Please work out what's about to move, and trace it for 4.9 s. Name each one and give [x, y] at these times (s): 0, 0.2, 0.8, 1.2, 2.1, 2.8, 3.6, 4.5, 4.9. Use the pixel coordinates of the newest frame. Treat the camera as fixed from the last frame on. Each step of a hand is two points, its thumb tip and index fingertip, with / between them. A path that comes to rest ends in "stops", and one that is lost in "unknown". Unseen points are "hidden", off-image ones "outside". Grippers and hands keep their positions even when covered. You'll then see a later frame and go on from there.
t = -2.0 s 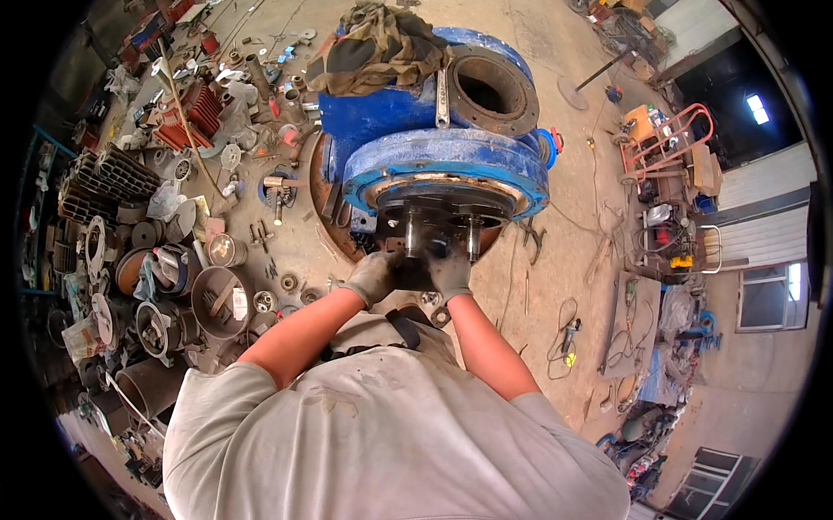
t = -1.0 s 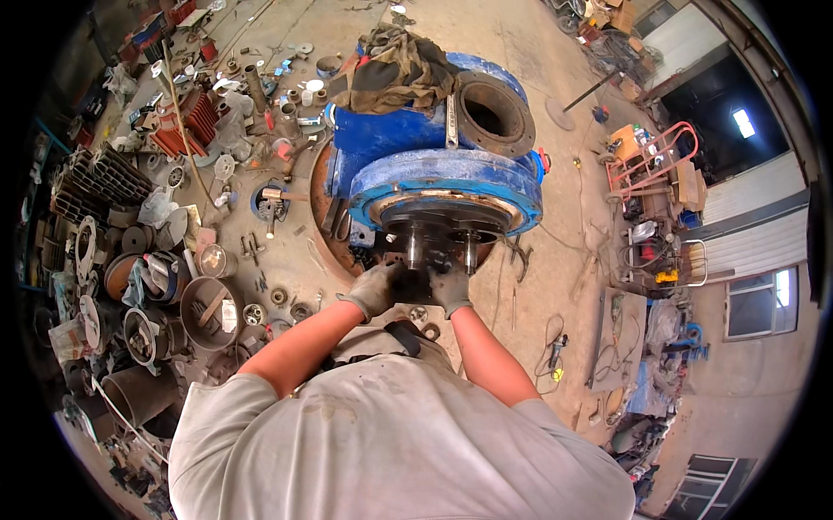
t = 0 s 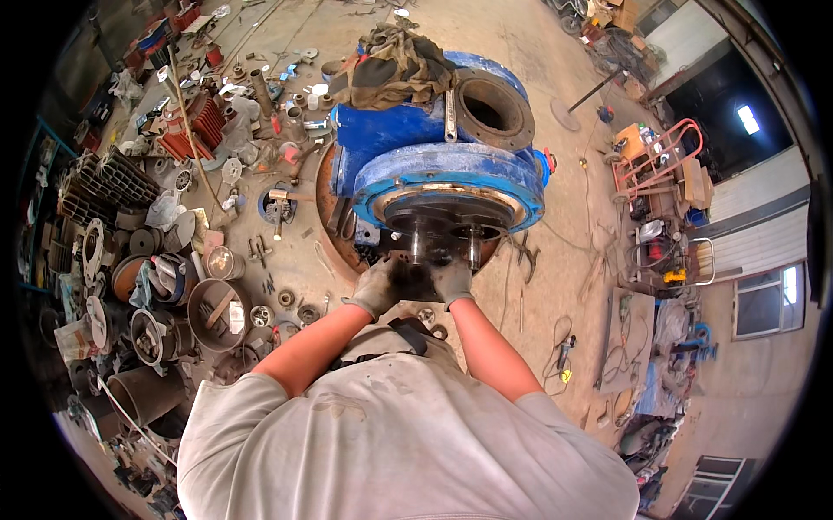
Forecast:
square perforated metal plate: [418, 283] [417, 284] [414, 281] [405, 282] [394, 290] [382, 285] [288, 373] [310, 367] [339, 379]
left hand: [407, 279]/[408, 270] [407, 283]/[411, 270] [405, 263]/[406, 245] [416, 272]/[414, 264] [427, 292]/[415, 282] [419, 292]/[414, 279] [315, 389]/[311, 379] [288, 389]/[294, 385] [330, 374]/[332, 377]
right hand: [429, 261]/[438, 252] [427, 268]/[436, 253] [435, 265]/[440, 268] [416, 248]/[430, 245] [420, 261]/[433, 258] [492, 238]/[491, 231] [516, 260]/[503, 254] [407, 359]/[418, 335] [398, 404]/[402, 391]

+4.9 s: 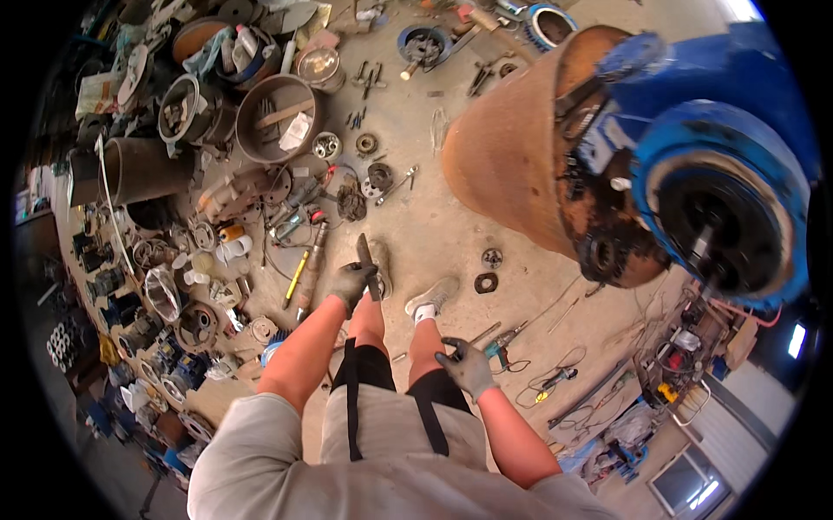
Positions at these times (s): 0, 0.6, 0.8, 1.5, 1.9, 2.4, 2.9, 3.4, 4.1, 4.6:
square perforated metal plate: [368, 265] [405, 226] stops
dirty brown rag: [350, 199] [350, 199] [350, 199] [350, 199] [350, 199] [349, 195] [338, 221] [380, 269] [545, 341] [657, 435]
left hand: [375, 265]/[374, 269] [377, 249]/[369, 253] [375, 258]/[383, 260] [401, 258]/[397, 248] [369, 238]/[353, 222] [349, 214]/[349, 206] [326, 235]/[323, 227] [369, 286]/[381, 264] [467, 253]/[502, 246] [448, 431]/[591, 343]
right hand: [437, 356]/[448, 340] [466, 356]/[471, 350] [452, 332]/[451, 326] [413, 239]/[408, 251] [409, 206]/[417, 203] [412, 188]/[412, 191] [441, 195]/[426, 198] [423, 286]/[416, 285] [596, 342]/[568, 323] [675, 412]/[687, 404]

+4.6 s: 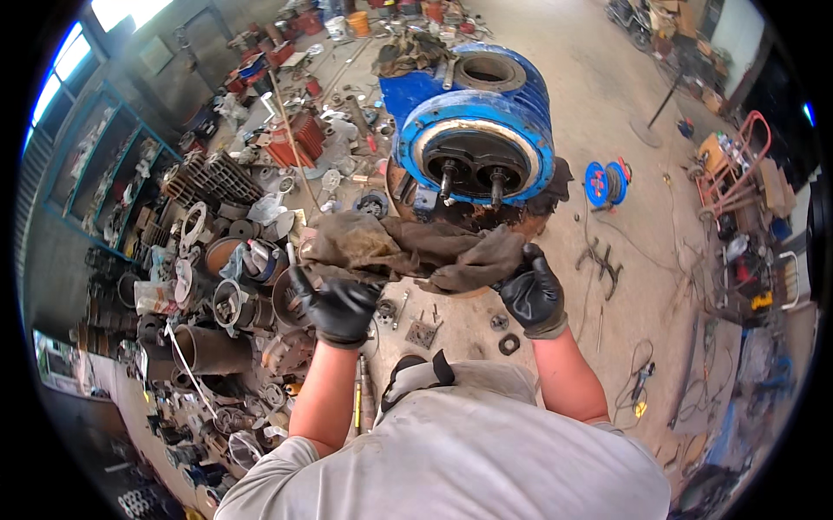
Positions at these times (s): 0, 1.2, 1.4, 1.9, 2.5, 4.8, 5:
dirty brown rag: [416, 251] [462, 299] [452, 283] [431, 277] [440, 283] [436, 296] [443, 294]
round bearing housing with brass ring: [464, 240] [464, 240] [464, 240] [460, 246] [470, 249] [436, 261] [424, 271]
left hand: [307, 262]/[345, 238] [460, 312]/[449, 306] [447, 294]/[432, 296] [412, 278]/[419, 285] [421, 279]/[426, 283] [426, 294]/[412, 254] [435, 297]/[414, 253]
right hand: [537, 259]/[525, 244] [495, 284]/[485, 278] [482, 269]/[473, 264] [462, 258]/[459, 253] [487, 272]/[478, 267] [472, 279]/[467, 261] [460, 282]/[453, 261]

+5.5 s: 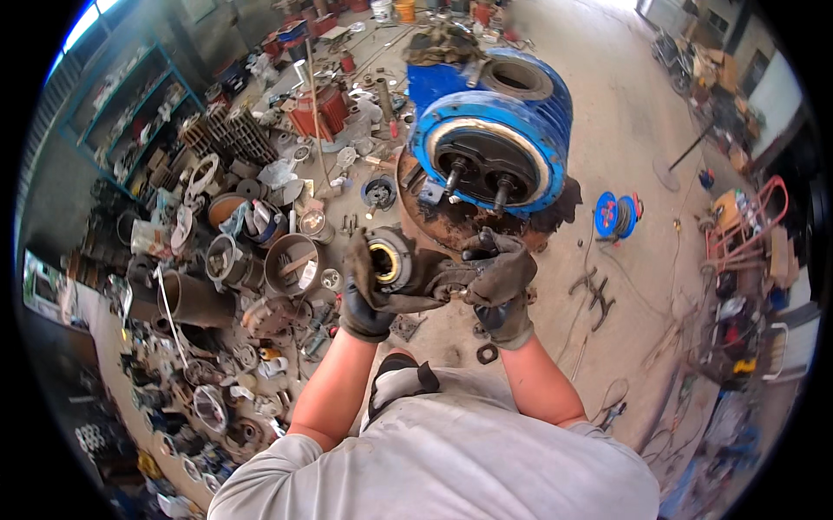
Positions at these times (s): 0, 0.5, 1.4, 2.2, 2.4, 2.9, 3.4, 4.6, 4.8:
dirty brown rag: [449, 277] [437, 285] [445, 278] [394, 265] [373, 260] [409, 267] [437, 273] [461, 260] [458, 259]
round bearing housing with brass ring: [385, 261] [338, 261] [371, 239] [334, 229] [337, 199] [353, 220] [422, 250] [442, 262] [439, 263]
left hand: [398, 278]/[386, 235] [348, 263]/[333, 229] [417, 260]/[408, 213] [378, 254]/[359, 212] [387, 255]/[344, 197] [407, 246]/[360, 189] [416, 266]/[404, 223] [412, 234]/[425, 226] [425, 245]/[423, 241]
right hand: [482, 278]/[479, 246] [537, 286]/[512, 276] [489, 299]/[502, 269] [457, 296]/[474, 281] [426, 298]/[422, 290] [460, 274]/[437, 277] [432, 270]/[434, 257] [475, 253]/[472, 243] [468, 254]/[467, 248]

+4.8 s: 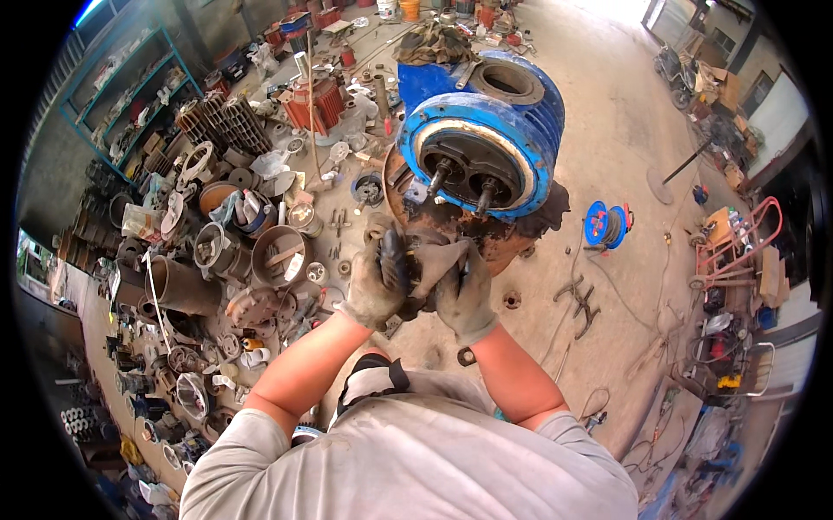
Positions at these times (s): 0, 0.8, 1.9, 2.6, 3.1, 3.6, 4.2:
dirty brown rag: [433, 260] [451, 241] [466, 266] [449, 252] [409, 269] [423, 252] [394, 267]
round bearing housing with brass ring: [414, 263] [426, 233] [438, 264] [426, 273] [402, 295] [406, 282] [443, 246]
left hand: [401, 243]/[400, 239] [405, 245]/[402, 228] [413, 269]/[415, 243] [400, 262]/[397, 246] [384, 282]/[390, 261] [387, 247]/[393, 239] [364, 262]/[369, 241]
right hand: [443, 255]/[444, 250] [456, 228]/[448, 226] [456, 261]/[461, 253] [459, 246]/[448, 237] [427, 278]/[434, 262] [438, 248]/[432, 245] [447, 252]/[455, 232]

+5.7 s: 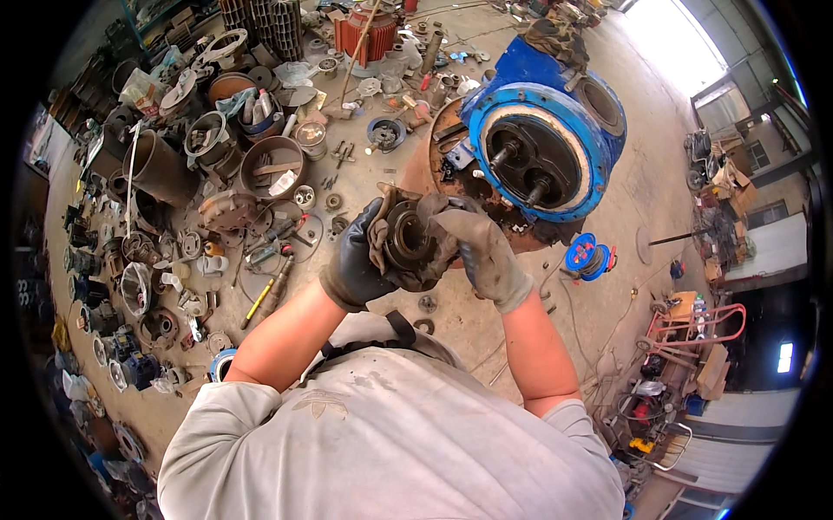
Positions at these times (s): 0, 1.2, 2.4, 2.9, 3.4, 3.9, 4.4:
dirty brown rag: [439, 231] [282, 159] [254, 170] [276, 145] [320, 156] [288, 143] [242, 137]
round bearing housing with brass ring: [409, 235] [270, 148] [257, 145] [264, 147] [269, 146] [234, 135] [238, 138]
left hand: [385, 197]/[426, 199] [257, 135]/[279, 122] [242, 126]/[270, 121] [251, 124]/[282, 122] [262, 112]/[289, 116] [220, 99]/[261, 101] [222, 118]/[258, 121]
right hand: [448, 248]/[439, 219] [290, 158]/[300, 161] [255, 176]/[262, 160] [275, 155]/[293, 147] [364, 154]/[375, 142] [331, 170]/[352, 142] [248, 183]/[241, 156]

